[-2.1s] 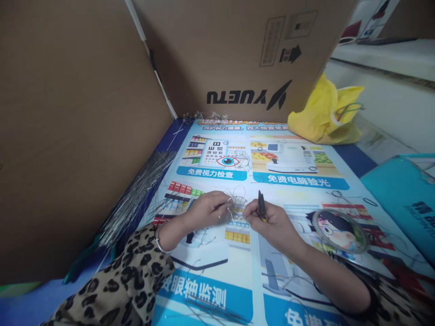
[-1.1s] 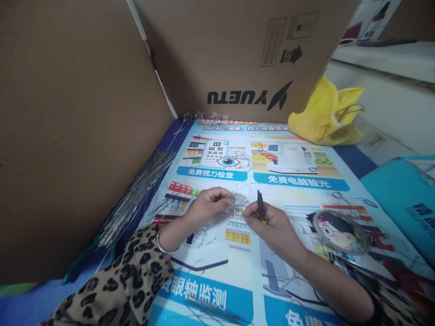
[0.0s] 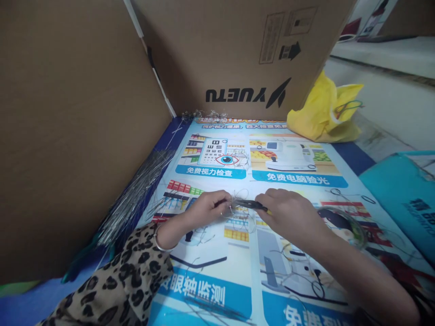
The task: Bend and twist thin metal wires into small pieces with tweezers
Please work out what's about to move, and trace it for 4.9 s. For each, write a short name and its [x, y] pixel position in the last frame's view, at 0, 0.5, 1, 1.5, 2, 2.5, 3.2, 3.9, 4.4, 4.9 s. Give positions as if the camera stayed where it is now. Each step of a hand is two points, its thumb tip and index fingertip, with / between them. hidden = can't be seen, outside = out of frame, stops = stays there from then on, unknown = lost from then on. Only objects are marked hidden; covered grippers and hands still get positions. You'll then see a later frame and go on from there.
dark needle-nose pliers with yellow handles: [256, 206] [254, 207] [254, 208] [255, 207] [256, 208] [261, 208] [260, 199] [262, 199] stops
small looped silver wire piece: [237, 206] [237, 209] [236, 209] [238, 209] [238, 210] [240, 210] [243, 211] [245, 216] stops
left hand: [228, 204]/[233, 207] [229, 206]/[238, 206] [231, 206]/[234, 207] [236, 206]/[230, 205] [235, 204]/[231, 204] [231, 205]/[231, 206] [234, 208]/[232, 210] [239, 216]/[239, 216] [242, 216]/[240, 218] [242, 219]/[240, 221]
right hand: [260, 208]/[260, 207] [263, 208]/[264, 211] [257, 210]/[261, 212] [260, 210]/[264, 211] [260, 210]/[264, 211] [262, 210]/[266, 212] [251, 211]/[245, 196] [250, 207]/[251, 209] stops

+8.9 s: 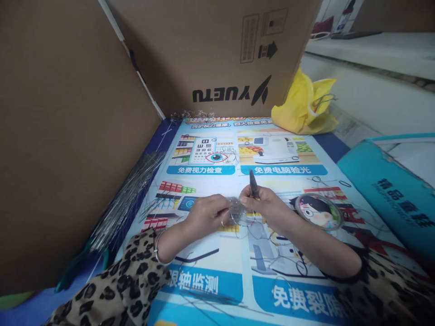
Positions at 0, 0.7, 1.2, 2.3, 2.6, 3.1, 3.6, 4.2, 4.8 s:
left hand: [226, 209]/[232, 211] [227, 212]/[233, 214] [228, 211]/[230, 215] [231, 201]/[232, 200] [230, 199]/[232, 200] [231, 199]/[231, 201] [231, 199]/[231, 199] [230, 198]/[228, 200] [230, 199]/[228, 202]
right hand: [240, 198]/[246, 201] [237, 207]/[239, 206] [238, 201]/[242, 203] stops

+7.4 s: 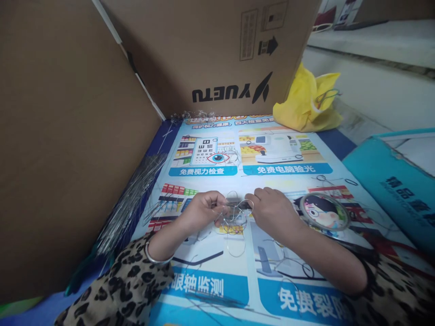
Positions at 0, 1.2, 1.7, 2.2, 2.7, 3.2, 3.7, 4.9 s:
dark needle-nose pliers with yellow handles: [245, 205] [248, 202] [250, 199] [249, 200] [252, 199] [259, 194] stops
small looped silver wire piece: [234, 215] [233, 212] [232, 210] [235, 212] [236, 215] [239, 212] [244, 215] [246, 215]
left hand: [232, 209]/[225, 207] [231, 208]/[227, 210] [229, 205]/[225, 207] [231, 208]/[226, 208] [231, 207]/[229, 207] [234, 210]/[231, 209] [237, 215]/[236, 216] [238, 218]/[239, 219]
right hand: [255, 203]/[251, 204] [254, 204]/[247, 201] [251, 201]/[250, 202] [244, 210]/[240, 205] [244, 210]/[243, 210] [245, 207]/[246, 205] stops

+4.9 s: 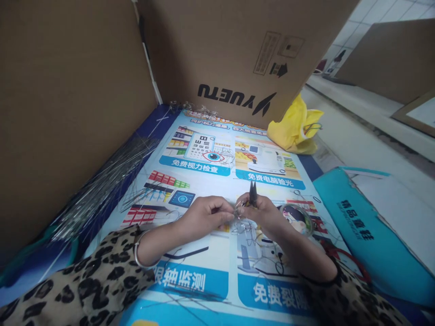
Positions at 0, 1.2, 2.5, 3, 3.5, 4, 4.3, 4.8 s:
dark needle-nose pliers with yellow handles: [253, 197] [254, 196] [242, 213] [240, 212] [239, 210] [238, 210] [241, 209] [241, 212]
small looped silver wire piece: [239, 214] [231, 210] [229, 216] [229, 216] [232, 213] [231, 213] [228, 213] [226, 214]
left hand: [232, 216]/[232, 217] [231, 207]/[231, 206] [232, 212]/[226, 212] [233, 213]/[223, 211] [234, 208]/[223, 209] [234, 207]/[223, 210] [231, 204]/[229, 207] [223, 198]/[229, 205]
right hand: [238, 209]/[239, 207] [240, 203]/[239, 203] [243, 216]/[241, 215] [246, 214]/[242, 211] [250, 216]/[244, 214] [252, 214]/[245, 211] [255, 213]/[249, 210] [256, 215]/[249, 212]

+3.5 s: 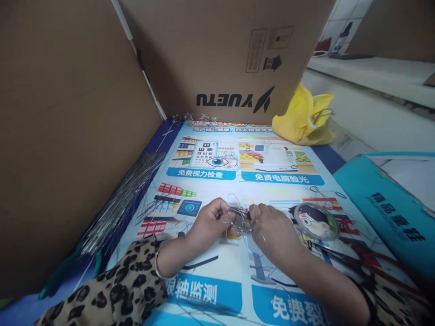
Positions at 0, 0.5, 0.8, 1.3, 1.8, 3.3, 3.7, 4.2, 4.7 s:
dark needle-nose pliers with yellow handles: [247, 215] [247, 214] [250, 214] [250, 217] [248, 220] [249, 221] [253, 218] [249, 217] [263, 207]
small looped silver wire piece: [239, 219] [238, 219] [235, 219] [233, 221] [233, 223] [232, 226] [232, 225] [231, 224] [229, 221]
left hand: [237, 214]/[227, 216] [237, 213]/[228, 216] [234, 210]/[234, 213] [226, 205]/[234, 210] [227, 223]/[229, 220] [233, 219]/[227, 215] [229, 219]/[227, 215] [233, 219]/[229, 217] [232, 217]/[227, 214]
right hand: [259, 220]/[254, 219] [262, 218]/[255, 216] [265, 217]/[258, 214] [266, 219]/[259, 216] [265, 220]/[255, 212] [262, 222]/[257, 221] [264, 220]/[261, 218] [258, 219]/[255, 216] [261, 211]/[261, 203]

